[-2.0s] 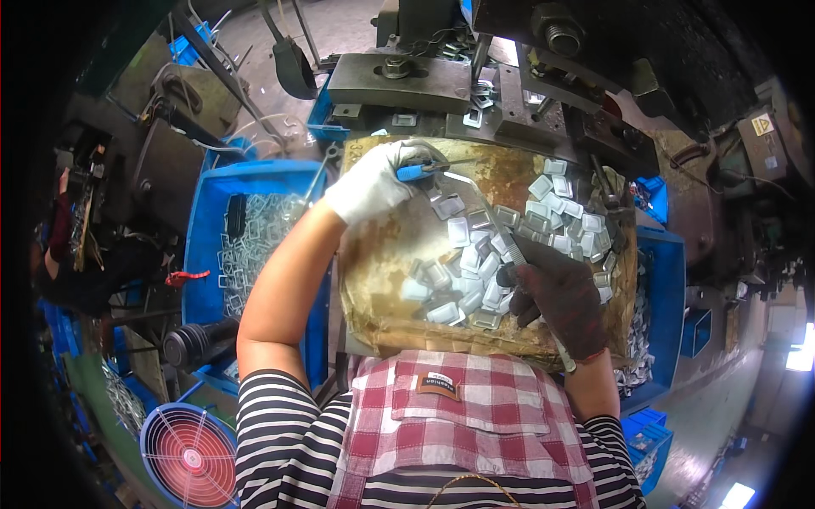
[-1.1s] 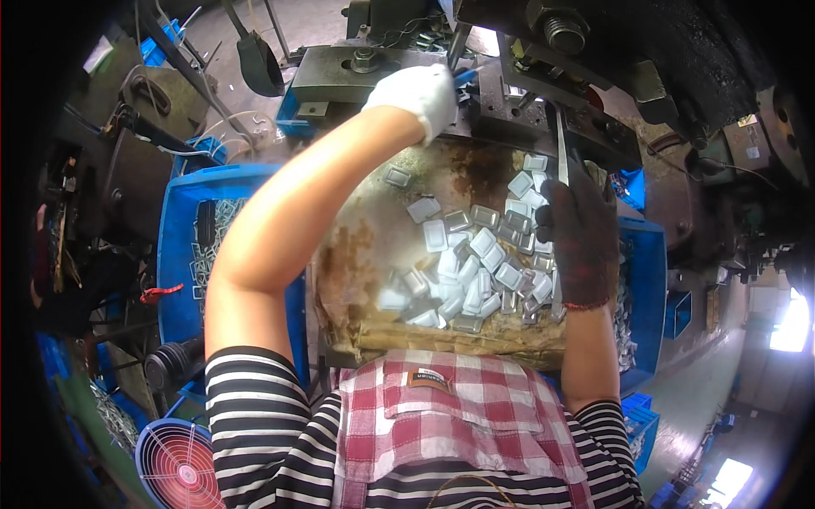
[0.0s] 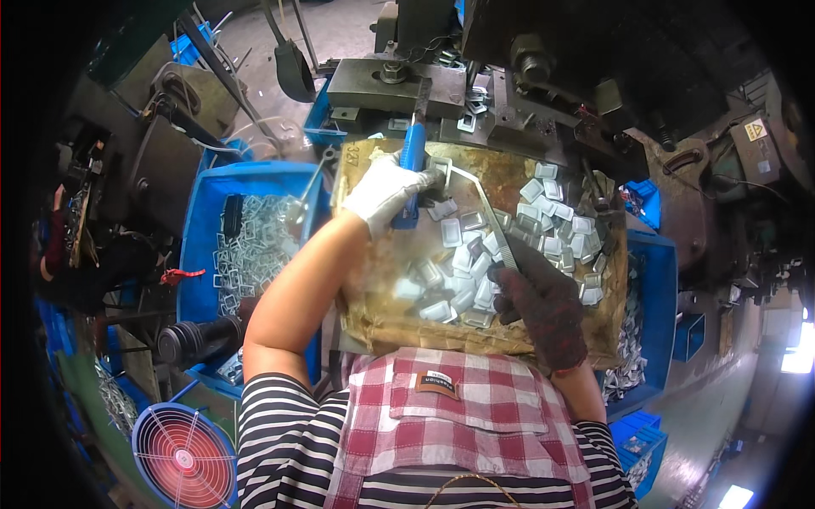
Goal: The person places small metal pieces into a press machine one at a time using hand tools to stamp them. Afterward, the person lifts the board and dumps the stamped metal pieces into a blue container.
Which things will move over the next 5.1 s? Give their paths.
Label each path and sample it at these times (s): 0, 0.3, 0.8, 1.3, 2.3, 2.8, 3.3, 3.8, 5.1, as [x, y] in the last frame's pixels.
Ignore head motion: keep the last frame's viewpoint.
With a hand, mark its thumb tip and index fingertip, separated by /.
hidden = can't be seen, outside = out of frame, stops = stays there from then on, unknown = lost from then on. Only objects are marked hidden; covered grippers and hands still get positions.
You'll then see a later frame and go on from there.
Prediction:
blue-handled flat tool: [413, 146] [422, 148] [492, 106] [459, 213] [421, 144] [435, 141] [478, 89] [471, 251] [433, 142]
long bent metal tweezers: [498, 232] [491, 240] [574, 184] [551, 158] [517, 225] [512, 218] [571, 172] [581, 154] [501, 228]
small rectangular metal piece: [439, 171] [436, 188] [554, 125] hidden hidden hidden hidden hidden hidden
small rectangular metal piece: [442, 209] [442, 209] [442, 209] [443, 195] [446, 171] [473, 157] [547, 120] hidden hidden
small rectangular metal piece: [451, 232] [451, 232] [451, 232] [451, 232] [451, 232] [451, 232] [451, 232] hidden [444, 182]
left hand: [439, 174]/[429, 166] [438, 183]/[438, 167] [455, 121]/[441, 123] [440, 230]/[429, 212] [434, 177]/[424, 166] [451, 169]/[442, 166] [458, 100]/[449, 99] [436, 240]/[450, 231] [448, 176]/[440, 167]
right hand: [503, 275]/[502, 243] [499, 285]/[500, 252] [565, 214]/[571, 192] [541, 182]/[554, 157] [521, 263]/[523, 235] [514, 258]/[514, 227] [567, 202]/[568, 173] [567, 175]/[573, 155] [513, 271]/[510, 239]

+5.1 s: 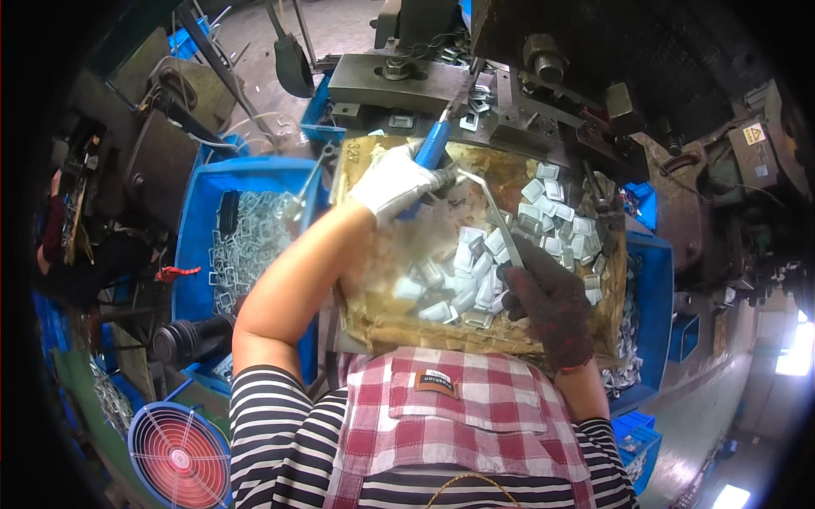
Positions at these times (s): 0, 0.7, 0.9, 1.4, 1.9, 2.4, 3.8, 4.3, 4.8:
blue-handled flat tool: [436, 141] [499, 91] [470, 121] [433, 142] [425, 148] [453, 157] [435, 147] [515, 208] [420, 155]
long bent metal tweezers: [503, 229] [570, 168] [554, 156] [575, 174] [510, 226] [498, 243] [562, 156] [603, 212] [497, 240]
small rectangular metal piece: hidden [450, 176] [450, 176] [445, 162] [455, 161] [457, 197] hidden hidden hidden
left hand: [450, 176]/[442, 166] [467, 103]/[459, 110] [453, 131]/[444, 133] [441, 167]/[430, 159] [452, 174]/[438, 171] [441, 192]/[458, 170] [424, 163]/[412, 156] [492, 214]/[492, 213] [439, 189]/[425, 182]
right hand: [514, 272]/[512, 241] [560, 199]/[561, 179] [542, 184]/[548, 163] [565, 212]/[572, 189] [516, 271]/[511, 239] [506, 285]/[505, 254] [546, 183]/[553, 158] [592, 248]/[599, 226] [509, 285]/[504, 254]

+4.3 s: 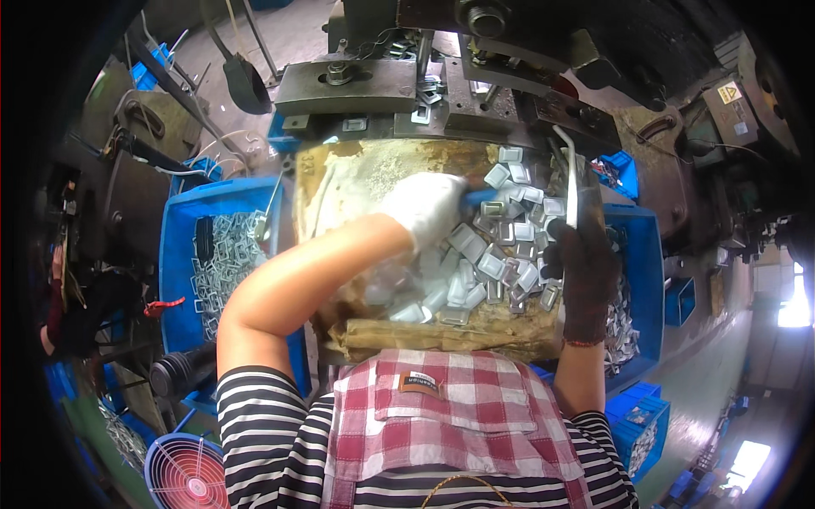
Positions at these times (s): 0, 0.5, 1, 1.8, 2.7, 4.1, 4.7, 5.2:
blue-handled flat tool: [481, 196] [377, 156] [411, 155] [406, 185] [356, 152] [421, 153] [417, 79] [409, 182]
long bent metal tweezers: [572, 188] [462, 233] [465, 236] [508, 136] [488, 211] [467, 228] [523, 139] [532, 145]
small rectangular metal piece: hidden [408, 172] [414, 191] hidden hidden hidden hidden hidden
left hand: [457, 206]/[458, 205] [400, 188]/[386, 182] [402, 185]/[418, 167] [394, 206]/[395, 185] [382, 174]/[376, 178] [417, 174]/[425, 159] [394, 97]/[388, 104] [405, 204]/[387, 197]
right hand: [564, 227]/[570, 203] [479, 278]/[471, 245] [480, 279]/[476, 245] [500, 170]/[505, 141] [493, 257]/[492, 227] [482, 269]/[477, 236] [515, 167]/[519, 140] [526, 175]/[533, 147]

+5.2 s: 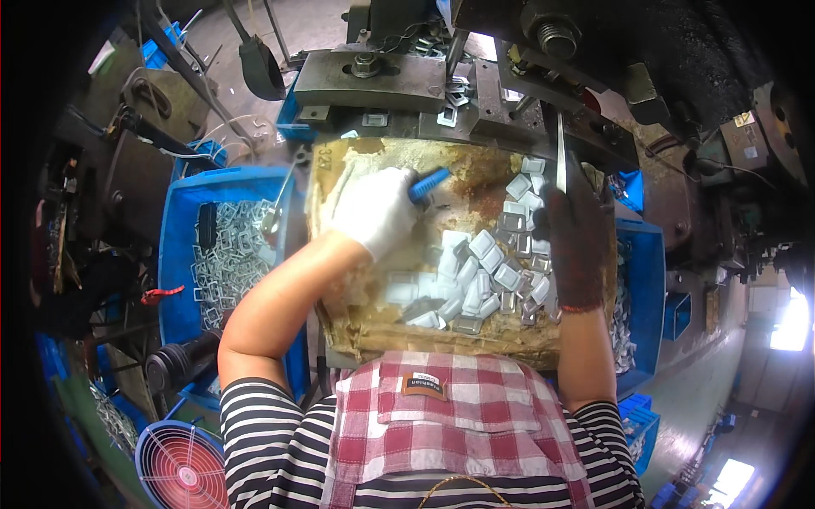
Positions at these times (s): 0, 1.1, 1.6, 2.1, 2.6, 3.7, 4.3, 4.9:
blue-handled flat tool: [430, 182] [394, 146] [396, 144] [455, 102] [417, 112] [590, 272] [499, 217] [530, 308]
long bent metal tweezers: [560, 159] [486, 229] [479, 242] [570, 199] [547, 145] [619, 362] [647, 314] [642, 326]
small rectangular metal piece: hidden [426, 159] [427, 194] [542, 137] hidden hidden hidden hidden
pile of small metal pieces: [488, 261] [488, 261] [488, 261] [488, 261] [488, 261] [532, 246] [534, 274] [512, 230]
left hand: [425, 205]/[406, 196] [423, 164]/[414, 172] [424, 179]/[416, 161] [427, 121]/[415, 122] [406, 135]/[392, 130] [564, 260]/[577, 249] [471, 224]/[476, 195] [503, 306]/[518, 284]
right hand: [551, 188]/[560, 160] [495, 275]/[492, 236] [498, 285]/[492, 248] [564, 242]/[567, 217] [539, 177]/[543, 150] [649, 325]/[658, 316] [640, 318]/[650, 306] [631, 332]/[641, 321]

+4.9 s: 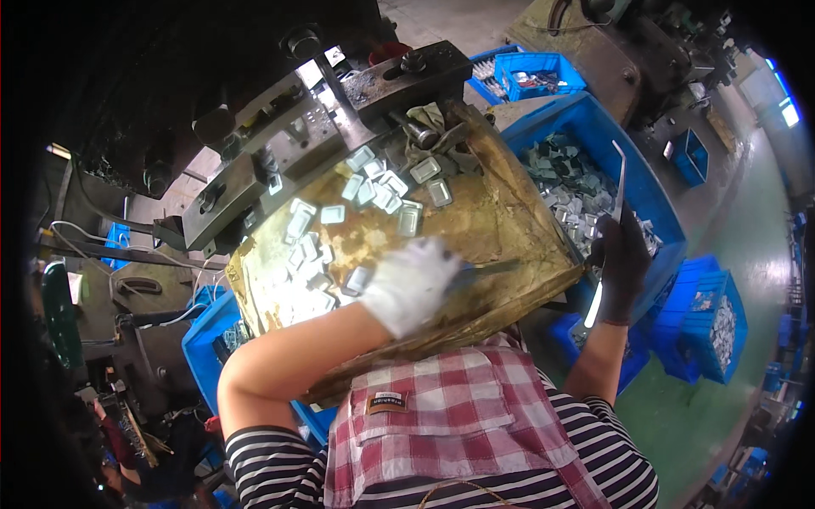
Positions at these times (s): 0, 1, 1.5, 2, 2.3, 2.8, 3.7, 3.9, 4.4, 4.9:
blue-handled flat tool: [469, 274] [357, 211] [372, 206] [347, 212] [379, 184] [365, 193] [423, 273] [354, 244] [429, 312] [307, 182]
long bent metal tweezers: [618, 206] [619, 188] [618, 191] [607, 186] [606, 181] [623, 193] [625, 193] [631, 189] [598, 145] [539, 167]
pile of small metal pieces: [331, 248] [339, 293] [344, 292] [340, 296] [341, 293] [343, 293] [311, 265] [307, 287] [304, 267] [293, 288]
left hand: [435, 290]/[443, 260] [354, 238]/[335, 224] [362, 219]/[350, 208] [329, 224]/[322, 204] [363, 193]/[365, 171] [351, 205]/[351, 181] [399, 290]/[398, 252] [338, 266]/[322, 232] [395, 317]/[405, 291] [305, 215]/[305, 184]
right hand: [607, 221]/[614, 201] [609, 206]/[615, 187] [606, 211]/[614, 192] [599, 209]/[608, 190] [598, 204]/[606, 184] [614, 213]/[621, 194] [615, 217]/[624, 196] [617, 214]/[626, 192] [588, 197]/[593, 170] [535, 193]/[541, 167]

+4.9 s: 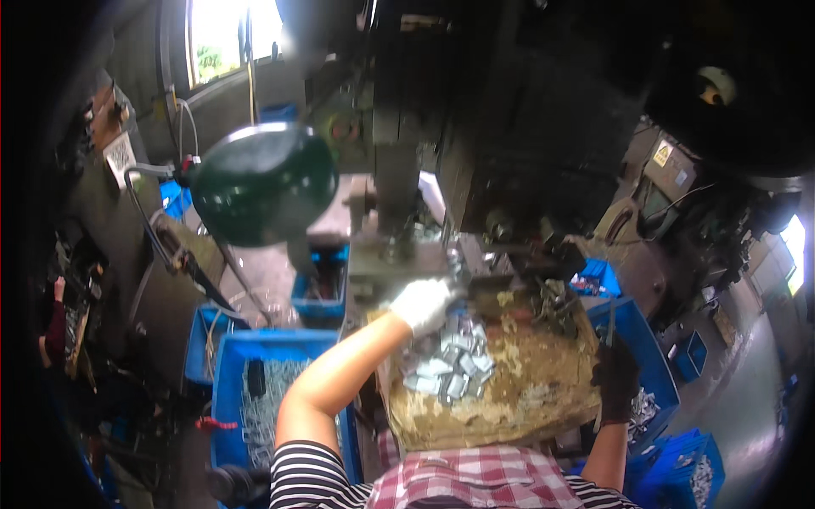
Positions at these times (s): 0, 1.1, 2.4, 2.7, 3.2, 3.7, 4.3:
blue-handled flat tool: [461, 290] [417, 276] [459, 259] [465, 248] [454, 294] [416, 284] [425, 303]
long bent metal tweezers: [610, 333] [527, 318] [545, 316] [541, 309] [520, 284] [531, 320] [502, 331]
small rectangular metal piece: hidden [442, 284] [513, 277] [508, 271] [487, 250] [487, 250] hidden
left hand: [447, 312]/[456, 291] [439, 288]/[432, 290] [437, 279]/[431, 283] [447, 278]/[442, 274] [441, 310]/[436, 306] [438, 293]/[430, 290] [450, 298]/[452, 304]
right hand: [606, 347]/[609, 335] [539, 341]/[529, 328] [548, 339]/[545, 324] [548, 325]/[541, 320] [522, 299]/[521, 287] [537, 341]/[534, 326] [514, 360]/[505, 340]

